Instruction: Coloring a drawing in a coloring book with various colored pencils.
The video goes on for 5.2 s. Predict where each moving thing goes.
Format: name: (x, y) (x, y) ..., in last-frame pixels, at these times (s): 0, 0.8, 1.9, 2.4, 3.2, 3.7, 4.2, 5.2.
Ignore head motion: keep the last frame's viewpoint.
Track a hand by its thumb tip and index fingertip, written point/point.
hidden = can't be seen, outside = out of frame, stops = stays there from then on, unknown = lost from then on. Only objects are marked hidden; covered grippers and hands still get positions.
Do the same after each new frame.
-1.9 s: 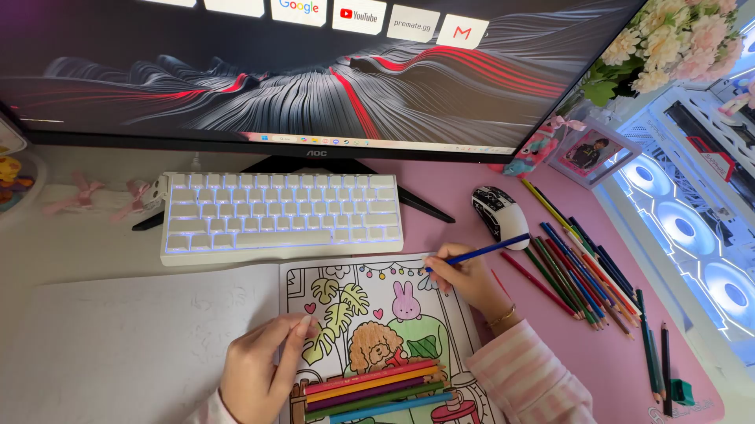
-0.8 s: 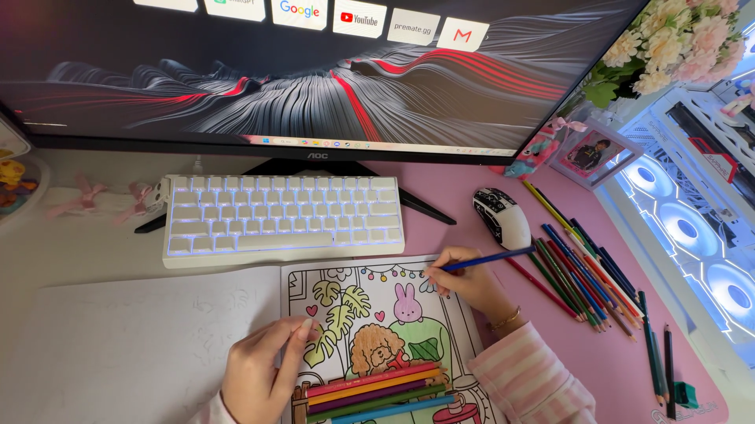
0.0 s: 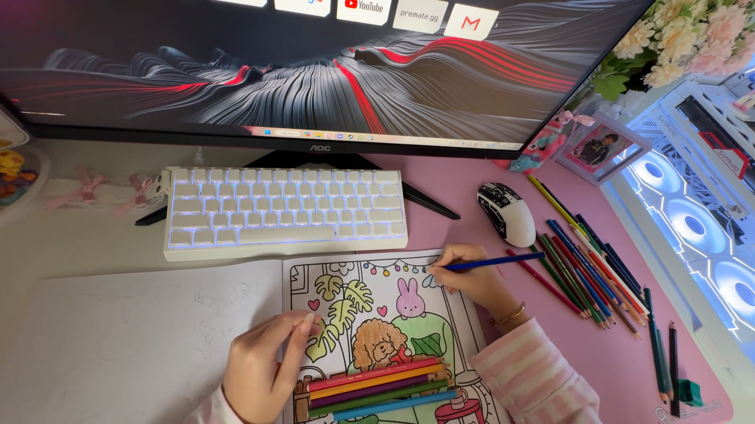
dark blue pencil: (490, 261) (489, 264) (490, 268) (457, 264) (376, 355) stops
pinkish-red pencil: (375, 373) (375, 373) (375, 373) (375, 373) (375, 373) (373, 375) (381, 375) (509, 270)
right hand: (432, 274)/(441, 275) (432, 273)/(441, 275) (432, 276)/(440, 277) (443, 314)/(454, 324) (409, 362)/(415, 357) (412, 375)/(408, 371) (424, 350)/(419, 346) (450, 269)/(452, 271)

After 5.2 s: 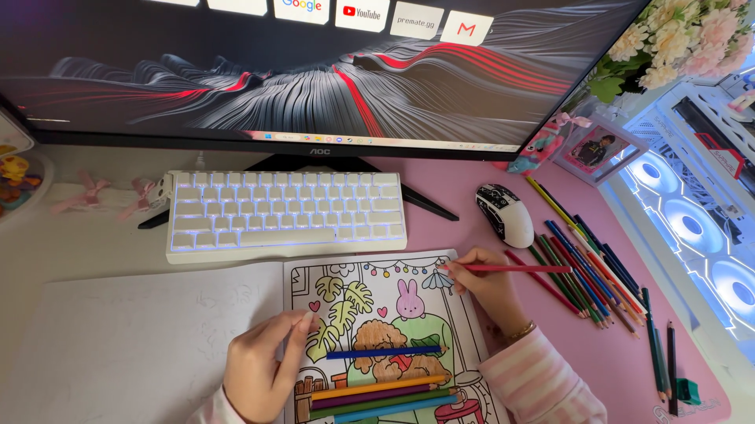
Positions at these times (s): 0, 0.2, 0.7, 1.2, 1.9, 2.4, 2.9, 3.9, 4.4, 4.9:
pinkish-red pencil: (510, 269) (508, 268) (507, 269) (508, 265) (508, 267) (507, 268) (510, 271) (368, 377) (379, 370) (379, 370)
right hand: (452, 269)/(453, 271) (451, 268)/(453, 270) (453, 266)/(452, 270) (452, 265)/(453, 270) (451, 266)/(454, 272) (450, 267)/(453, 272) (456, 267)/(460, 272) (390, 388)/(412, 364) (398, 387)/(404, 382) (408, 392)/(409, 386)

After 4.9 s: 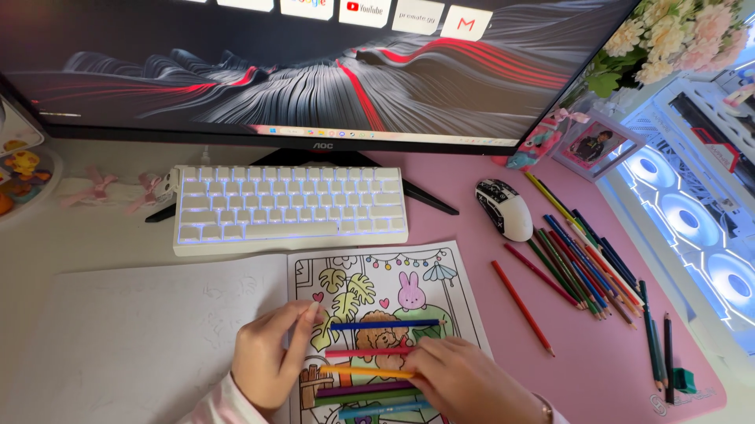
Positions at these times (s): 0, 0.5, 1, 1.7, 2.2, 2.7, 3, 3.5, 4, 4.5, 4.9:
yellow-orange pencil: (383, 372) (537, 246) (519, 257) (516, 262) stops
right hand: (412, 380)/(413, 374) (514, 234)/(497, 230) (459, 256)/(459, 257) (455, 254)/(463, 263) (454, 258)/(459, 263) stops

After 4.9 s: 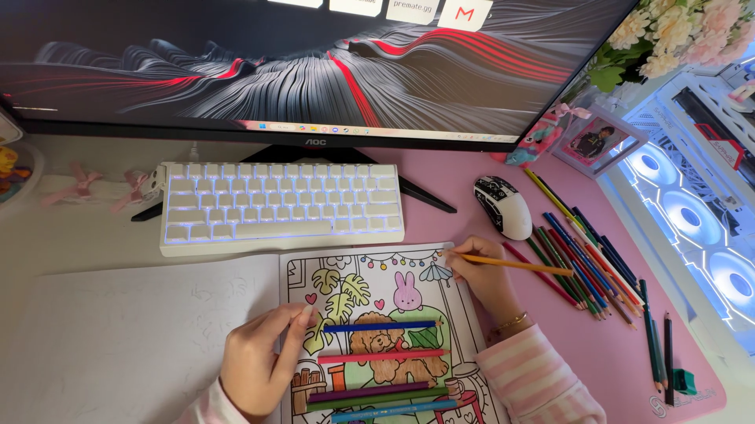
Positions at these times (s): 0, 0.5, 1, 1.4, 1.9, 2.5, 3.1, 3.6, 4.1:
dark blue pencil: (382, 326) (382, 326) (382, 326) (382, 326) (382, 326) (378, 326) (377, 361) (406, 337) (515, 264)
pinkish-red pencil: (382, 356) (382, 356) (382, 356) (382, 356) (382, 356) (369, 354) (368, 370) (397, 332) hidden
yellow-orange pencil: (513, 264) (514, 264) (508, 221) (391, 300) (374, 337) (373, 365) (368, 374) (446, 309) (506, 258)
purple pencil: (372, 391) (372, 391) (372, 391) (372, 391) (372, 391) (372, 391) (360, 378) (389, 329) (506, 250)
olive green pencil: (380, 398) (380, 398) (380, 398) (380, 398) (380, 398) (380, 398) (363, 394) (406, 345) (501, 255)
light blue pencil: (395, 411) (395, 411) (395, 411) (395, 411) (395, 411) (395, 411) (419, 366) (421, 337) (523, 274)
left hand: (303, 319)/(310, 314) (304, 319)/(311, 313) (307, 318)/(311, 307) (312, 312)/(311, 283) (310, 313)/(314, 289) (311, 314)/(313, 292) (311, 315)/(315, 294) (316, 313)/(318, 296) (327, 314)/(329, 292)
right hand: (447, 259)/(452, 261) (446, 256)/(452, 262) (479, 242)/(478, 279) (403, 318)/(401, 301) (391, 346)/(390, 338) outside/(367, 330) (402, 382)/(384, 354) (428, 349)/(426, 326) (519, 284)/(523, 259)

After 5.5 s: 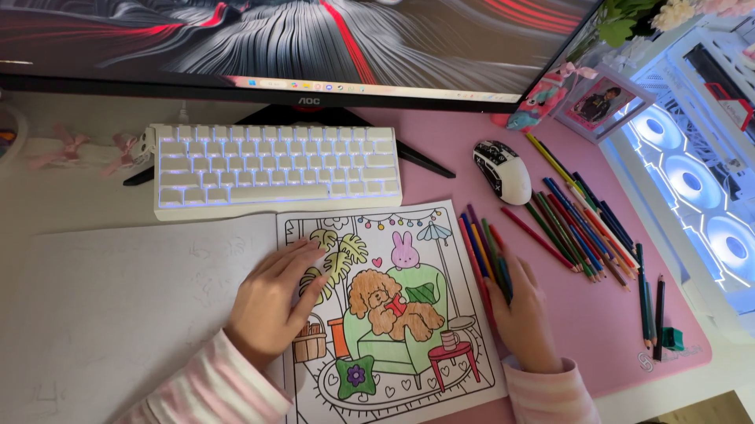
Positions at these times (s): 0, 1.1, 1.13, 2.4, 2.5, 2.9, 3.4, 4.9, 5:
dark blue pencil: (479, 250) (477, 244) (477, 244) (359, 280) (351, 285) (366, 300) stops
pinkish-red pencil: (473, 258) (473, 250) (474, 250) (356, 273) (347, 279) (367, 281) (384, 285) stops
yellow-orange pencil: (484, 250) (481, 243) (481, 243) hidden hidden hidden (383, 279) stops
purple pencil: (480, 232) (475, 230) (475, 230) hidden hidden (355, 272) (373, 274) stops
olive green pencil: (492, 247) hidden hidden hidden (344, 272) (367, 287) (379, 292) stops
light blue pencil: (505, 277) (526, 312) (526, 312) (432, 279) (423, 277) (399, 258) (401, 263) (479, 307) (443, 336)
orange-red pencil: (505, 250) (529, 263) stops
left hand: (322, 279)/(322, 253) (321, 280)/(321, 253) (321, 280)/(321, 253) (303, 270)/(303, 247) (315, 278)/(315, 252) (326, 296)/(330, 275) (320, 313)/(356, 284) (334, 308)/(349, 286) (339, 309)/(350, 284)
right hand: (490, 284)/(504, 243) (490, 289)/(494, 249) (491, 291)/(496, 250) (396, 272)/(377, 247) (380, 277)/(358, 255) (364, 308)/(354, 248) (421, 273)/(392, 256) (420, 293)/(437, 280) (393, 331)/(387, 317)

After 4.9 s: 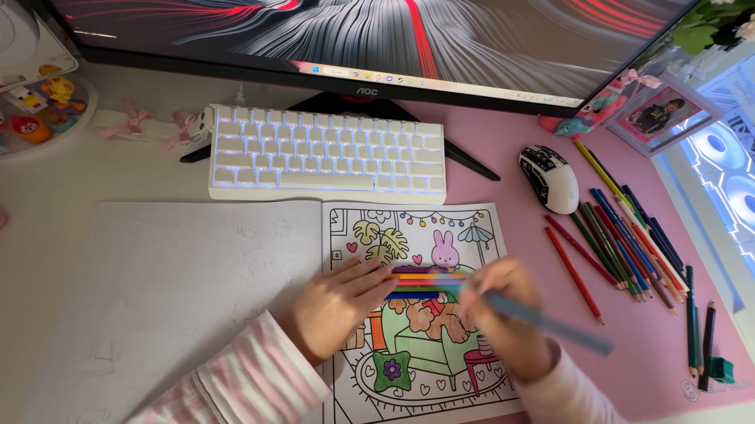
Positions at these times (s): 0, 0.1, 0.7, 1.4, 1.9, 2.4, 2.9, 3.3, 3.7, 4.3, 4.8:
light blue pencil: (531, 317) (490, 342) (453, 367) (448, 379) (454, 398) (452, 402) stops
left hand: (373, 302)/(391, 282) (380, 304)/(392, 280) (375, 305)/(391, 268) (379, 307)/(387, 268) stops
right hand: (464, 296)/(485, 285) (434, 332)/(429, 317) (389, 382)/(396, 379) (385, 388)/(393, 385) (388, 393)/(400, 391) (387, 397)/(399, 394) (388, 396)/(398, 394) (388, 393)/(401, 388) (388, 396)/(401, 391) stops

